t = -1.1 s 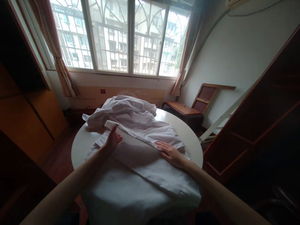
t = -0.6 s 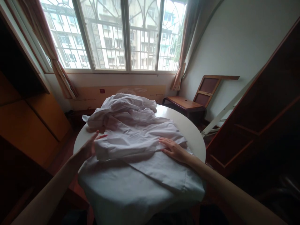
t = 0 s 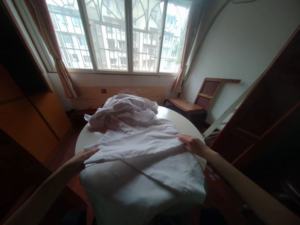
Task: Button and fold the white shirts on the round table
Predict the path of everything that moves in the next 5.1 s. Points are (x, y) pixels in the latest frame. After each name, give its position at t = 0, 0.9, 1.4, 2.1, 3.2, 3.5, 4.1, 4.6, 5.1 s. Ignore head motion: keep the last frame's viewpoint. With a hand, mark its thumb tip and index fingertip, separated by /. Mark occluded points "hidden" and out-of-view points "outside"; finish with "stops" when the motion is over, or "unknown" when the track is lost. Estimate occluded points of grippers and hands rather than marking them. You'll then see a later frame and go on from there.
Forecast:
left hand: (103, 150)/(104, 151) (95, 165)/(93, 167) (95, 167)/(92, 167) unknown
right hand: (185, 144)/(177, 140) (188, 144)/(183, 143) (187, 145)/(183, 148) (173, 124)/(169, 124) (171, 123)/(169, 123) (170, 123)/(170, 120) (171, 134)/(169, 129) (171, 134)/(168, 130) (168, 132)/(168, 130)

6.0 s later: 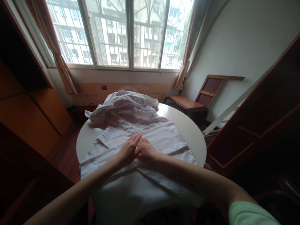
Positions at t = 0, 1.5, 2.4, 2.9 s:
white long-sleeved shirt: (140, 162) (143, 159) (141, 159) (156, 159)
left hand: (139, 146)/(142, 137) (93, 162)/(92, 151) (87, 167)/(85, 172) (107, 143)/(105, 145)
right hand: (132, 153)/(134, 139) (164, 137)/(164, 130) (171, 125)/(171, 126) (209, 151)/(203, 149)

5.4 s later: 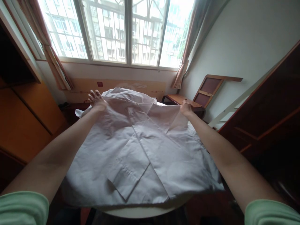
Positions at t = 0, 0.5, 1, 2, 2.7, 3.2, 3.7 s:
white long-sleeved shirt: (143, 150) (142, 149) (139, 150) (138, 153) (138, 150) (137, 147) (137, 141)
left hand: (105, 98)/(98, 91) (143, 133)/(143, 127) (102, 129)/(102, 125) (136, 212)/(147, 178) (76, 192)/(96, 174) unknown
right hand: (180, 106)/(181, 104) (145, 134)/(143, 129) (165, 134)/(165, 129) (162, 192)/(154, 172) (199, 180)/(188, 171) (234, 183)/(221, 175) (212, 148)/(209, 148)

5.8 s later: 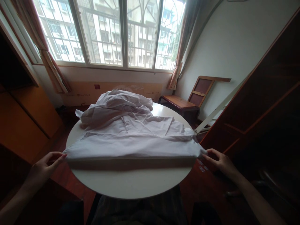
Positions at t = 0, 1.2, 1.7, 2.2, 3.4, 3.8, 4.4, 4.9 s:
left hand: (67, 156)/(63, 155) (63, 152)/(63, 149) (68, 152)/(64, 154) (74, 169)/(82, 165) (81, 176)/(80, 194) (82, 178)/(79, 191) (37, 122)/(47, 121) (82, 128)/(80, 129)
right hand: (204, 155)/(204, 155) (210, 150)/(208, 150) (204, 151)/(202, 156) (200, 150)/(200, 154) (199, 151)/(199, 154) (200, 151)/(199, 154) (199, 151)/(199, 154) (199, 148)/(200, 153)

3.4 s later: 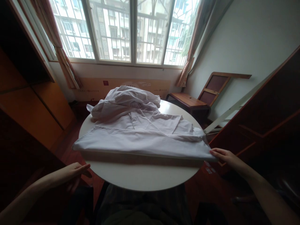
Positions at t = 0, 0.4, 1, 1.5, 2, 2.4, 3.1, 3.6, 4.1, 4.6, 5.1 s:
left hand: (92, 165)/(90, 181) (93, 167)/(90, 178) (55, 114)/(63, 114) (93, 121)/(90, 123) (100, 129)/(94, 128) (93, 126)/(90, 127) (93, 131)/(89, 134) (108, 129)/(109, 123) (149, 145)/(149, 136) (129, 141)/(128, 132) (101, 135)/(98, 128)
right hand: (209, 151)/(208, 155) (209, 151)/(208, 155) (208, 151)/(209, 155) (208, 149)/(209, 154) (199, 141)/(202, 145) (200, 140)/(202, 143) (197, 141)/(201, 147) (188, 137)/(188, 134) (150, 146)/(149, 136) (166, 146)/(167, 135) (180, 144)/(181, 134)

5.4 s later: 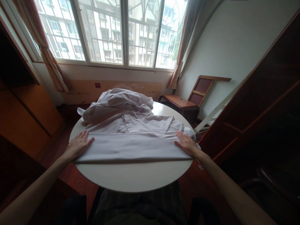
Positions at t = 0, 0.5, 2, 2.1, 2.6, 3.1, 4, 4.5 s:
left hand: (92, 139)/(88, 132) (92, 140)/(87, 133) (97, 137)/(95, 131) (97, 136)/(95, 131) (104, 111)/(104, 106) (106, 108)/(104, 108) unknown
right hand: (175, 141)/(174, 133) (176, 140)/(178, 132) (178, 132)/(178, 127) (177, 133)/(177, 129) (167, 115)/(166, 112) (167, 117)/(168, 118) (186, 135)/(182, 134) (187, 144)/(180, 141)

